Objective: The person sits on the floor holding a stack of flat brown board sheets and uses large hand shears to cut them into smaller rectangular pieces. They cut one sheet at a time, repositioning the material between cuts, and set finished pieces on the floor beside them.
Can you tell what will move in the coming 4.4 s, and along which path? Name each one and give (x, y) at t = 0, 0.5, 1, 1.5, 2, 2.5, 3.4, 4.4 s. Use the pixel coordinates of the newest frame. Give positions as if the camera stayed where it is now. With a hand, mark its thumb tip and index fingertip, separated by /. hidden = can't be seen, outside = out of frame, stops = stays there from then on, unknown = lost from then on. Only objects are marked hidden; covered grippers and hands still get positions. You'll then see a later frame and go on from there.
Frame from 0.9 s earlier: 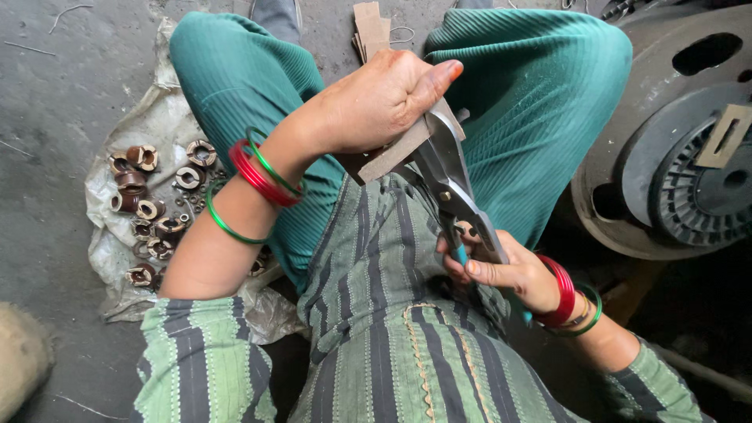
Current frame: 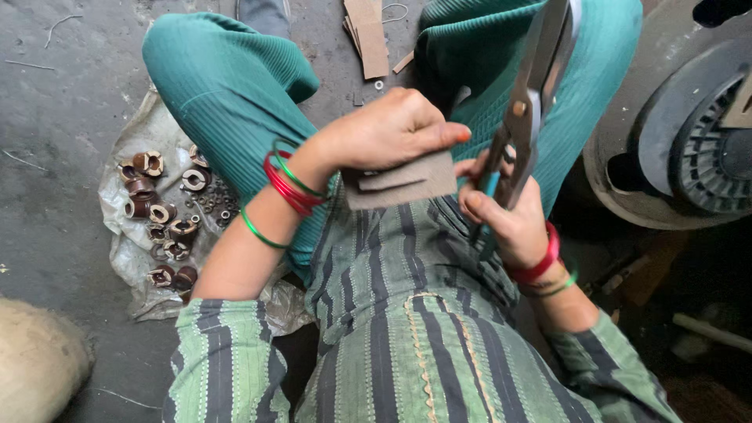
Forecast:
large metal shears with teal handles: (521, 123) (512, 89) (454, 125) (413, 186) (405, 221) (412, 213) (423, 237) (407, 181)
brown board sheet with slot: (399, 182) (395, 132) (299, 72) (314, 107) (334, 140) (347, 140) (329, 189) (327, 63)
left hand: (457, 126)/(413, 136) (412, 168)/(413, 81) (336, 74)/(312, 18) (354, 137)/(345, 76) (374, 196)/(381, 143) (381, 166)/(365, 107) (361, 242)/(366, 175) (358, 115)/(380, 82)
right hand: (469, 202)/(471, 175) (442, 139)/(455, 115) (466, 220)/(438, 162) (466, 276)/(413, 215) (434, 281)/(399, 257) (438, 264)/(397, 245) (454, 289)/(410, 267) (416, 237)/(415, 242)

